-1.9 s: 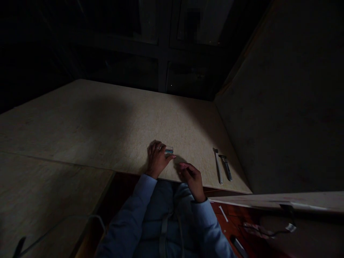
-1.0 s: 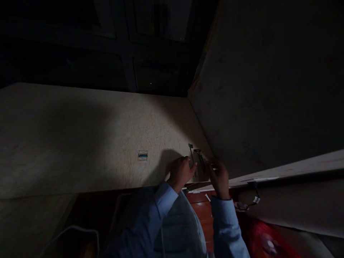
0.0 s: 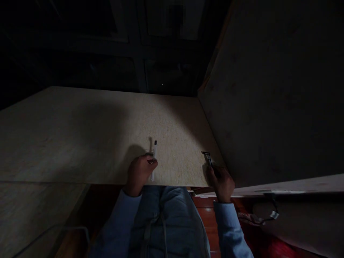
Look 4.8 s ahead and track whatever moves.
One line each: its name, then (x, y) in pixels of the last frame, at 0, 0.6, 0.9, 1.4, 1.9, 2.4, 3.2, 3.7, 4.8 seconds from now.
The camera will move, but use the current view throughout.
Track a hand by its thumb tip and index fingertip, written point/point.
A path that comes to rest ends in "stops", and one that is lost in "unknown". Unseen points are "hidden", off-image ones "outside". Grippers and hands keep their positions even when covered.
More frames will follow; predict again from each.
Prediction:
white toothbrush: (168, 158) (134, 154) (133, 154) (134, 157) stops
black and silver razor handle: (210, 162) (164, 152) (161, 154) (159, 157) (159, 157) (159, 157) (160, 158) (159, 166) (150, 168)
black and teal razor cartridge: (205, 153) (157, 143) (159, 145) (157, 146) (158, 145) (158, 145) (162, 147) (165, 154) (153, 157)
right hand: (211, 167)/(212, 167) (164, 157)/(165, 158) (159, 158)/(162, 157) (160, 169)/(161, 165) (178, 171)/(176, 168) (175, 173)/(174, 170) (179, 178)/(179, 174) (178, 177)/(178, 175) (179, 175)/(176, 174)

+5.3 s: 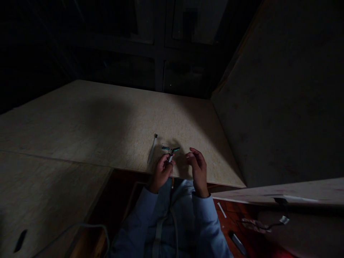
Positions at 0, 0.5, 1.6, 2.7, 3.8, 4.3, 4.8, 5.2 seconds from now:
black and silver razor handle: (170, 160) (170, 157) (173, 166) (175, 168) (178, 170) (178, 168) (178, 166) (177, 164)
black and teal razor cartridge: (175, 149) (176, 152) (179, 161) (182, 165) (184, 168) (185, 168) (186, 165) (185, 163)
right hand: (190, 156)/(189, 151) (176, 157)/(176, 151) (177, 168)/(178, 157) (181, 172)/(181, 159) (185, 174)/(180, 162) (186, 176)/(182, 163) (185, 172)/(184, 159) (184, 171)/(184, 158)

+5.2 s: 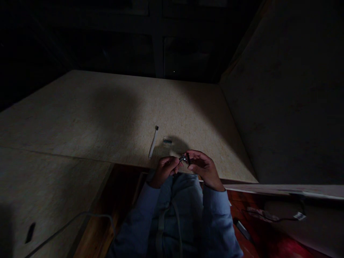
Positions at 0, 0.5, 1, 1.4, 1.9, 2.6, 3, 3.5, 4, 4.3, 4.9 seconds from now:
white toothbrush: (153, 142) (153, 142) (153, 142) (153, 142) (153, 142) (150, 143) (153, 153) (165, 176) (172, 184) (177, 192) (172, 182)
black and silver razor handle: (180, 161) (177, 152) (180, 149) (180, 146) (180, 153) stops
black and teal razor cartridge: (188, 159) (194, 151) (196, 149) (196, 149) (197, 149) (196, 149) (194, 148) (191, 158) (187, 166) (188, 163) (186, 169)
left hand: (179, 158)/(180, 166) (179, 153)/(179, 152) (182, 150)/(182, 154) (182, 147)/(180, 150) (177, 145)/(176, 146) (151, 146)/(153, 145) (156, 152)/(155, 148) (167, 166)/(172, 175) (174, 175)/(173, 190) (180, 184)/(176, 199) (174, 173)/(175, 187)
right hand: (187, 167)/(187, 153) (194, 158)/(193, 146) (196, 153)/(197, 146) (196, 153)/(196, 146) (196, 153)/(197, 146) (195, 153)/(196, 146) (193, 155)/(194, 146) (192, 167)/(189, 151) (187, 178)/(184, 155) (191, 177)/(187, 154) (185, 184)/(186, 158)

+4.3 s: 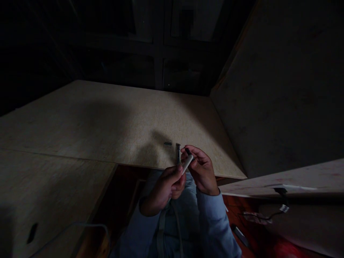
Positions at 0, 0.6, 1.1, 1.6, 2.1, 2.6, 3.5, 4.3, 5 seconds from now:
white toothbrush: (182, 171) (178, 166) (185, 167) (184, 165) (183, 164) (187, 168) (184, 165) (175, 161) (171, 159)
black and teal razor cartridge: (189, 153) (187, 158) (192, 155) (192, 157) (194, 155) (195, 152) (192, 157) (183, 157) (181, 159)
left hand: (184, 166)/(180, 183) (178, 159)/(178, 175) (186, 161)/(182, 178) (185, 160)/(182, 176) (184, 160)/(181, 176) (188, 163)/(185, 179) (186, 160)/(183, 177) (186, 160)/(181, 169) (178, 157)/(177, 169)
right hand: (191, 162)/(188, 147) (187, 168)/(187, 151) (191, 164)/(191, 150) (190, 164)/(191, 150) (193, 162)/(192, 149) (197, 159)/(193, 146) (192, 162)/(188, 149) (180, 165)/(182, 154) (183, 164)/(183, 155)

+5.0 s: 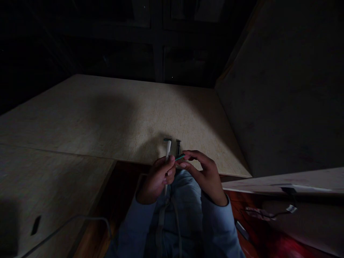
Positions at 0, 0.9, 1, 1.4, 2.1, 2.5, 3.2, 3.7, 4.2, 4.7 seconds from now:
white toothbrush: (167, 159) (170, 159) (170, 159) (172, 159) (173, 159) (176, 163) (185, 171) (180, 164) (185, 173) (182, 167)
black and teal razor cartridge: (180, 158) (180, 165) (181, 165) (183, 165) (183, 165) (192, 156) (192, 154) (189, 159) (191, 157) (193, 161)
left hand: (176, 157)/(175, 168) (178, 156)/(180, 164) (178, 155)/(177, 168) (179, 155)/(179, 166) (181, 155)/(180, 164) (177, 155)/(180, 174) (187, 163)/(180, 183) (180, 156)/(176, 176) (187, 167)/(179, 184) (183, 160)/(178, 178)
right hand: (182, 164)/(182, 154) (183, 170)/(175, 156) (183, 170)/(176, 156) (186, 172)/(178, 157) (185, 174)/(180, 158) (190, 165)/(189, 151) (190, 164)/(190, 149) (188, 169)/(187, 152) (192, 168)/(189, 151) (195, 172)/(191, 155)

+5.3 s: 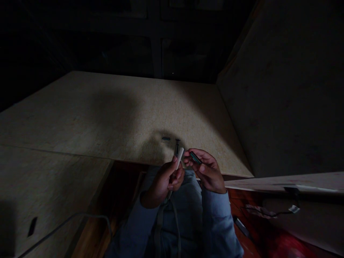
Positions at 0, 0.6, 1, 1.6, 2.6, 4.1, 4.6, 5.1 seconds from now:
white toothbrush: (177, 166) (183, 171) (187, 172) (180, 166) (177, 159) (188, 154) stops
black and teal razor cartridge: (195, 158) (192, 160) (192, 155) (194, 156) (190, 162) (203, 154) stops
left hand: (177, 157)/(177, 177) (183, 162)/(177, 184) (187, 164)/(184, 186) (182, 159)/(184, 173) (190, 157)/(182, 166) (201, 151)/(198, 157) (198, 150)/(194, 158) (199, 152)/(195, 159)
right hand: (199, 167)/(190, 151) (195, 167)/(185, 152) (196, 164)/(187, 149) (199, 163)/(189, 150) (192, 172)/(187, 154) (207, 153)/(204, 154) (201, 157)/(199, 153) (200, 156)/(199, 155)

